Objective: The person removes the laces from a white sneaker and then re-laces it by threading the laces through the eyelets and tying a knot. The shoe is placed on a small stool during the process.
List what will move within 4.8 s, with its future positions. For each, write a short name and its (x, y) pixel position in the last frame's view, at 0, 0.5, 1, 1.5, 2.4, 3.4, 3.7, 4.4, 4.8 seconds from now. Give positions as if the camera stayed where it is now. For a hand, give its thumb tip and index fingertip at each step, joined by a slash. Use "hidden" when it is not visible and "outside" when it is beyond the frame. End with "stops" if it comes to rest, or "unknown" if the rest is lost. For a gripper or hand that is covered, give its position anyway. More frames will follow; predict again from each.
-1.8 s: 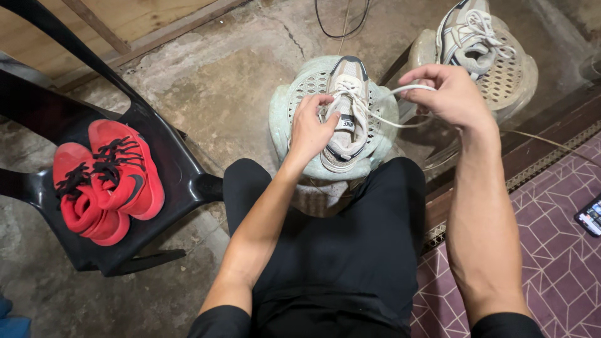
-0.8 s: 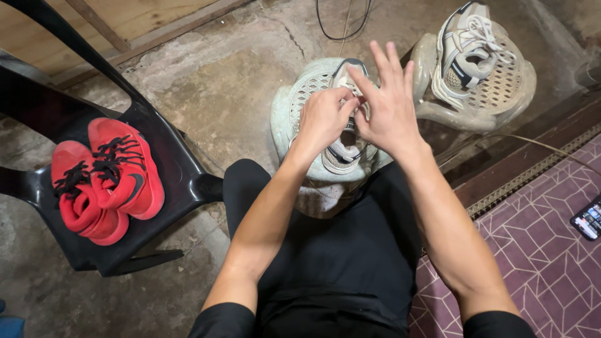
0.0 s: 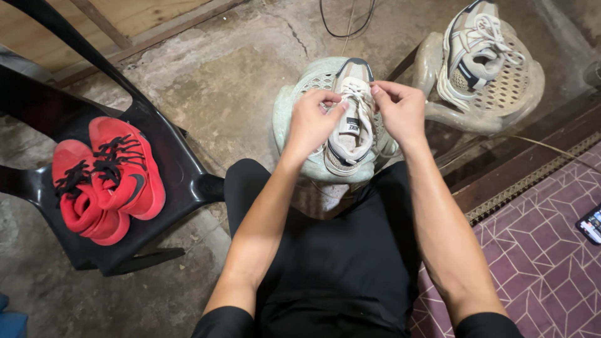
white shoelace: (357, 99) (348, 95) (345, 97) (344, 98) (343, 98) (325, 111) (349, 108) (326, 113) (347, 101)
left hand: (343, 106)/(337, 100) (325, 104)/(330, 101) (327, 106)/(331, 104) (336, 117)/(337, 104) (333, 105)/(336, 104) (237, 67)/(234, 66) (332, 115)/(332, 105) (290, 118)/(283, 120) (334, 108)/(334, 93)
right hand: (373, 89)/(370, 83) (351, 108)/(352, 104) (344, 108)/(343, 101) (344, 110)/(344, 108) (343, 110)/(341, 106) (356, 129)/(370, 101) (358, 128)/(368, 103) stops

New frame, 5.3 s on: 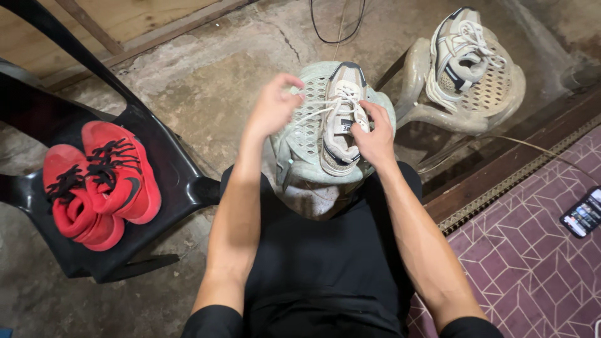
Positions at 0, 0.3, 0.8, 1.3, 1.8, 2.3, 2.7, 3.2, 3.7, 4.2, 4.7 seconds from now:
white shoelace: (329, 106) (319, 105) (337, 92) (317, 103) (335, 92) (356, 104) (360, 105) (361, 105) (358, 99) (360, 103) (364, 103)
left hand: (303, 97)/(300, 88) (307, 84)/(309, 73) (272, 84)/(281, 80) (312, 89)/(307, 74) (268, 60)/(276, 32) (356, 121)/(362, 109) (360, 113)/(359, 112) (365, 114)/(362, 113) (366, 111)/(361, 113) (366, 111)/(364, 113) (362, 113)/(362, 96)
right hand: (354, 127)/(361, 104) (322, 111)/(332, 74) (370, 74)/(367, 72) (319, 97)/(313, 78) (366, 95)/(371, 81) (368, 114)/(368, 109) (376, 115)/(371, 113) (377, 116)/(373, 113) (380, 113)/(370, 111) (375, 111)/(372, 111) (371, 112)/(367, 111)

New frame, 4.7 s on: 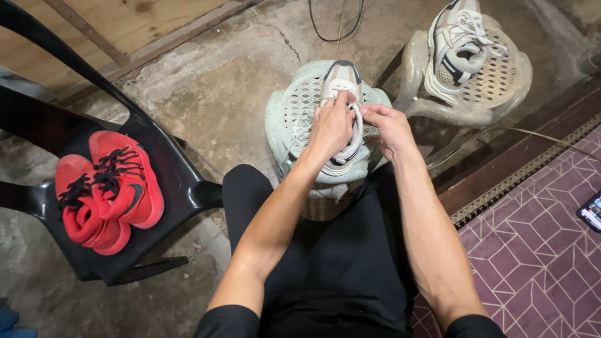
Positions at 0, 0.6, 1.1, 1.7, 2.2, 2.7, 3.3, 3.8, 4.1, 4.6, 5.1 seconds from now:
white shoelace: (354, 101) (358, 107) (350, 106) (362, 100) (355, 106) (344, 97) (345, 111) stops
left hand: (354, 112)/(353, 95) (333, 121)/(312, 90) (331, 117)/(308, 90) (332, 118)/(321, 99) (331, 116)/(322, 110) (322, 87)/(325, 76) (345, 61)/(336, 33) (339, 78)/(325, 44) (337, 87)/(313, 54) (332, 91)/(308, 60) (338, 102)/(311, 66)
right hand: (364, 110)/(360, 109) (451, 74)/(451, 75) (388, 105)/(386, 101) (427, 90)/(423, 98) (438, 90)/(432, 97) (357, 110)/(357, 94) (367, 62)/(396, 24) (373, 82)/(389, 56) (369, 84)/(386, 54) (362, 89)/(376, 61) (356, 93)/(369, 67)

